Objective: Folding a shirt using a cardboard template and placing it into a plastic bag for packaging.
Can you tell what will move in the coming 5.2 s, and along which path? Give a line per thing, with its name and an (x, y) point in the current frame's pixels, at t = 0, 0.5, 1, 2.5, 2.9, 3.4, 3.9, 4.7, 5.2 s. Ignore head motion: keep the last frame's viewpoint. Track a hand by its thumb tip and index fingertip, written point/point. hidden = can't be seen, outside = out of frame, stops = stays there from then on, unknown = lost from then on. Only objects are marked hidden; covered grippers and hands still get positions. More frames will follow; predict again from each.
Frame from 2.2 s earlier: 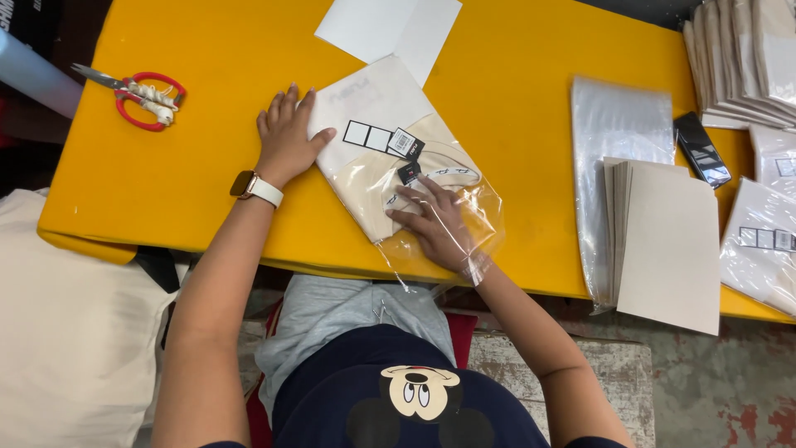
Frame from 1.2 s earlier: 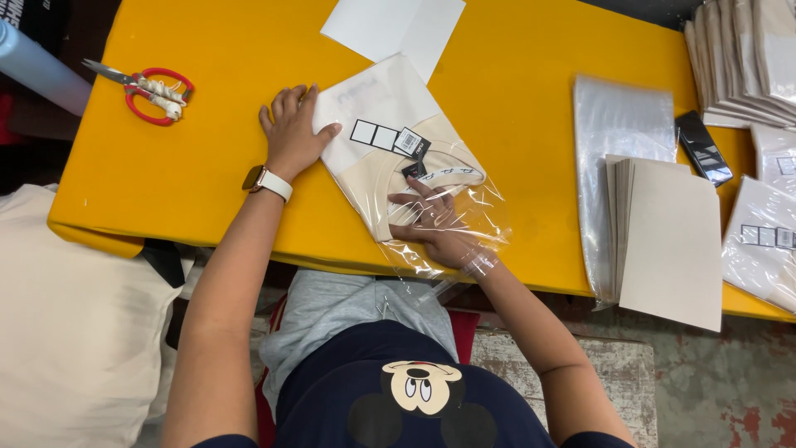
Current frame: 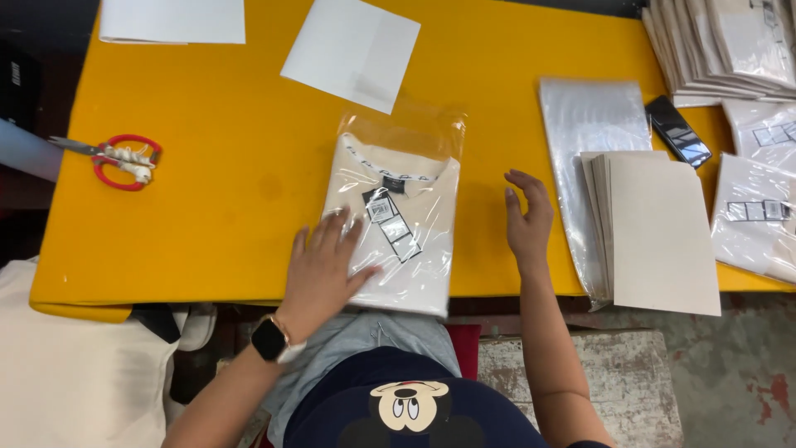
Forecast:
folded cream shirt in clear plastic bag: (392, 221) (391, 222) (391, 225) (409, 130) (403, 132) (410, 136) (410, 139) (410, 131) (417, 181)
left hand: (377, 269)/(362, 221) (408, 210)/(393, 168) (310, 162)/(308, 161) (394, 188)/(400, 153) (351, 158)/(355, 122) (385, 196)/(394, 161) (385, 196)/(391, 158) (381, 216)/(395, 182) (351, 308)/(396, 259)
right hand: (512, 188)/(505, 174) (412, 195)/(419, 160) (460, 157)/(462, 163) (362, 286)/(358, 284) (372, 255)/(370, 248) (359, 261)/(358, 255) (480, 295)/(472, 295) (471, 203)/(452, 181) (477, 273)/(463, 255)

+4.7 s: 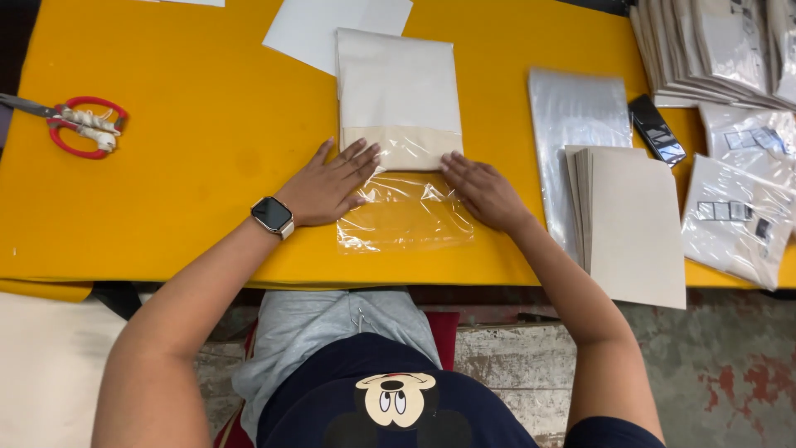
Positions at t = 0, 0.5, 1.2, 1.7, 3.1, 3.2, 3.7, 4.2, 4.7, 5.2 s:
folded cream shirt in clear plastic bag: (399, 112) (403, 165) (402, 158) (403, 154) (405, 167) (404, 164) (405, 163) (396, 163) (395, 151) (401, 148)
left hand: (366, 198)/(381, 164) (331, 292)/(379, 244) (351, 194)/(352, 201) (341, 177)/(343, 188) (409, 205)/(412, 130) (408, 204)/(409, 133) (406, 199)/(408, 133) (351, 89)/(340, 56) (386, 173)/(377, 138) (365, 143)/(362, 110)
right hand: (457, 190)/(440, 167) (460, 261)/(447, 242) (479, 191)/(463, 198) (475, 188)/(461, 197) (409, 149)/(406, 115) (408, 151)/(403, 118) (409, 146)/(403, 117) (502, 160)/(498, 127) (456, 161)/(470, 176) (468, 162)/(481, 143)

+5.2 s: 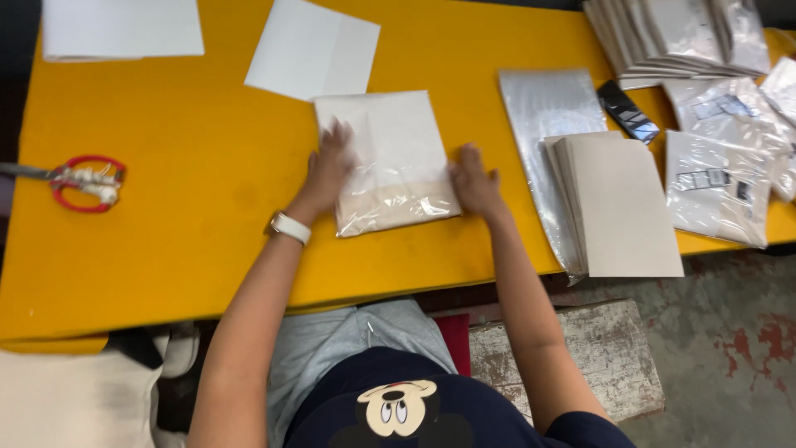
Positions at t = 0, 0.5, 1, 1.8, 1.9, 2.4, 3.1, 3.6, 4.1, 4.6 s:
folded cream shirt in clear plastic bag: (388, 162) (385, 164) (382, 147) (390, 202) (393, 200) (433, 214) hidden hidden hidden hidden
cream T-shirt with white hang tag: (75, 398) (75, 398) (75, 398) (75, 398) (75, 398) (75, 398) (75, 398) outside outside outside
left hand: (354, 162)/(346, 131) (385, 145)/(375, 117) (352, 108)/(324, 102) (393, 223)/(380, 185) (394, 221)/(381, 183) (335, 197)/(329, 173) (257, 332)/(248, 321) outside outside outside
right hand: (454, 165)/(463, 146) (388, 140)/(378, 116) (432, 103)/(437, 107) (399, 219)/(396, 186) (404, 219)/(401, 181) (492, 230)/(494, 205) (359, 218)/(353, 206) outside outside (56, 296)/(55, 298)

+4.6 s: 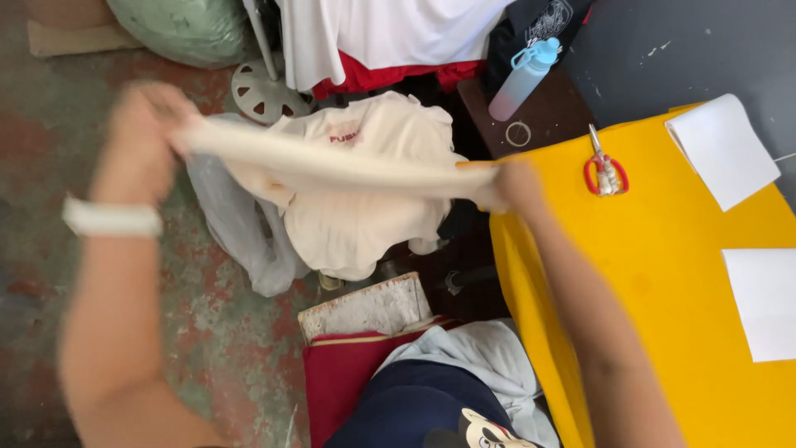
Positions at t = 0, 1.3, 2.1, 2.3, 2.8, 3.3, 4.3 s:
cream T-shirt with white hang tag: (336, 168) (617, 233) (656, 347) (661, 361) (685, 383) (672, 378) (616, 373)
left hand: (183, 116)/(172, 103) outside outside (746, 306)/(750, 302) (543, 323)/(538, 317) (600, 278)/(612, 255) (692, 196)/(694, 183)
right hand: (507, 170)/(503, 169) outside outside outside outside outside outside

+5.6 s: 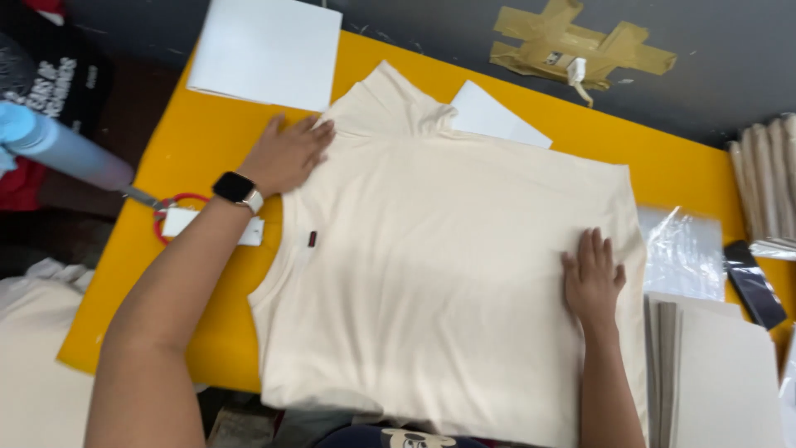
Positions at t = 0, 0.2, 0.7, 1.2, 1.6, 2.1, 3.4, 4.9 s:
cream T-shirt with white hang tag: (450, 268) (455, 270) (457, 266) (453, 294) (453, 313) (454, 313) (437, 291) (437, 291)
gray cardboard template sheet: (731, 383) (731, 383) (731, 383) (731, 383) (731, 383) (731, 383) (690, 370) (360, 228)
left hand: (318, 138)/(331, 121) (294, 113)/(303, 108) (312, 175)/(318, 150) (234, 295)/(235, 276) (256, 291)/(239, 285) (274, 427)/(259, 379) (332, 215)/(297, 173) (227, 273)/(222, 266)
right hand: (574, 248)/(593, 226) (569, 270)/(588, 244) (556, 348)/(573, 316) (488, 436)/(509, 393) outside (556, 428)/(568, 388) outside/(691, 440) (362, 222)/(359, 189)

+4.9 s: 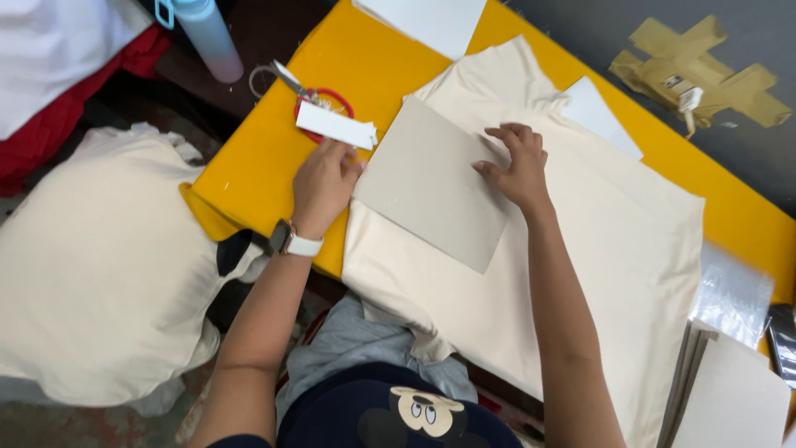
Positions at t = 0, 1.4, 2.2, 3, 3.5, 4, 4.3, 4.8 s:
left hand: (360, 163)/(355, 157) (409, 85)/(399, 92) (424, 81)/(429, 66) (379, 136)/(384, 121) (374, 118)/(371, 120) (354, 195)/(352, 187) (349, 212)/(347, 215) (377, 319)/(383, 293)
right hand: (475, 164)/(484, 133) (465, 123)/(461, 99) (453, 91)/(449, 70) (452, 155)/(476, 125) (417, 220)/(406, 178) (418, 224)/(408, 181) (418, 222)/(408, 181) (421, 228)/(408, 183)

